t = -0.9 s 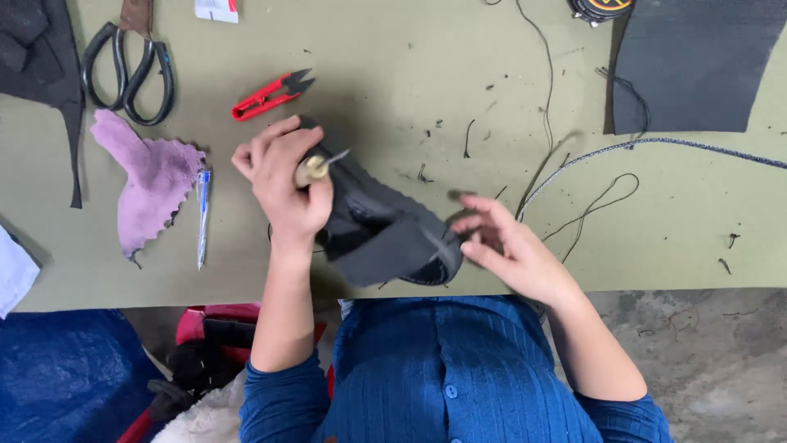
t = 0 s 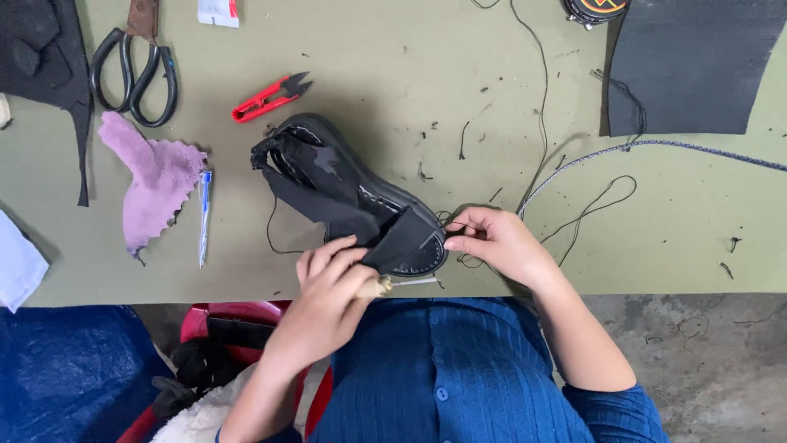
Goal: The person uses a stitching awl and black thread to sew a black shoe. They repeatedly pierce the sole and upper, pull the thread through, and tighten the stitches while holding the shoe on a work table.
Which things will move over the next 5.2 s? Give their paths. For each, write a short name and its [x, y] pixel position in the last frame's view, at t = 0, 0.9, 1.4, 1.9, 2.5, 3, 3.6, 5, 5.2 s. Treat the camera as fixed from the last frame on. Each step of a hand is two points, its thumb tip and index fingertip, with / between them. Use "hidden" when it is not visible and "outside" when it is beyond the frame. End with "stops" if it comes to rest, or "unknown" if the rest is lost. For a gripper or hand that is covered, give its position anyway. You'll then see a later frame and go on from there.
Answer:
black sandal shoe: [350, 199] [373, 201] [375, 188] [377, 183] [375, 181] [365, 179] [359, 193] [345, 210] [338, 210]
wooden-handled stitching awl: [381, 285] [422, 144] [416, 146] [416, 146] [415, 143] [432, 288] [283, 308] [279, 269] [287, 255]
black sewing thread: [578, 219] [578, 215] [567, 226] [567, 229] [571, 223] [584, 207] [581, 214] [553, 226] [549, 224]
left hand: [364, 291]/[374, 282] [401, 152]/[401, 153] [386, 148]/[388, 151] [389, 145]/[394, 146] [392, 140]/[399, 139] [422, 267]/[434, 250] [343, 302]/[341, 302] [321, 291]/[324, 285] [322, 277]/[320, 271]
right hand: [449, 245]/[451, 235] [586, 246]/[581, 263] [636, 243]/[634, 269] [668, 244]/[655, 263] [665, 231]/[643, 251] [554, 239]/[540, 230] [459, 248]/[456, 206] [419, 275]/[432, 230] [422, 269]/[427, 231]

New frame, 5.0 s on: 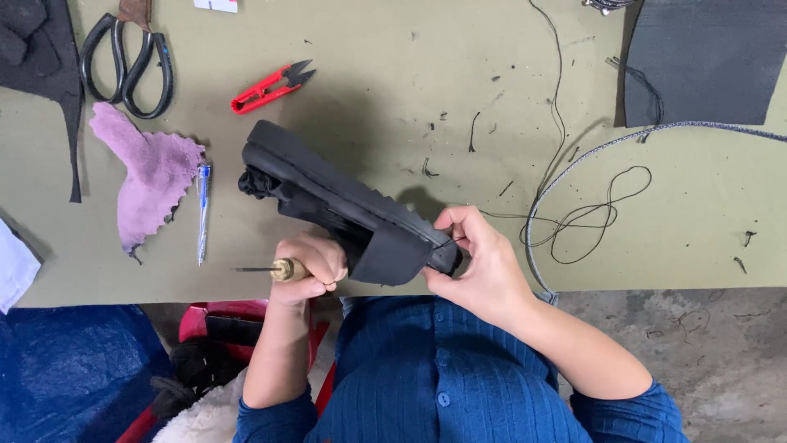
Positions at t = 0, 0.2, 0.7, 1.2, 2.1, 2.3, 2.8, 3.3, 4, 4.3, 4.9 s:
black sandal shoe: [350, 207] [343, 207] [345, 208] [347, 205] [340, 177] [358, 168] [374, 162] [377, 161] [362, 162] stops
wooden-handled stitching awl: [283, 269] [289, 255] [288, 239] [309, 244] [278, 188] [299, 172] [325, 166] [325, 163] [310, 161] stops
black sewing thread: [572, 221] [569, 220] [565, 211] [570, 205] [550, 210] [537, 224] [510, 238] [513, 241] [480, 253] [483, 252] [491, 249]
left hand: [326, 292]/[329, 286] [327, 277]/[324, 270] [324, 261]/[324, 257] [346, 256]/[329, 256] [309, 190]/[315, 192] [330, 163]/[325, 164] [337, 168]/[331, 177] [336, 169]/[327, 175] [317, 177]/[312, 182] [318, 167]/[311, 180] [312, 164]/[307, 182]
right hand: [429, 274]/[442, 227] [434, 268]/[438, 228] [496, 220]/[491, 242] [499, 193]/[499, 218] [431, 241]/[428, 228] [406, 262]/[410, 226] [401, 237]/[403, 235] [407, 233]/[408, 230] [351, 372]/[357, 373] [330, 342]/[334, 339] [336, 331]/[337, 332]

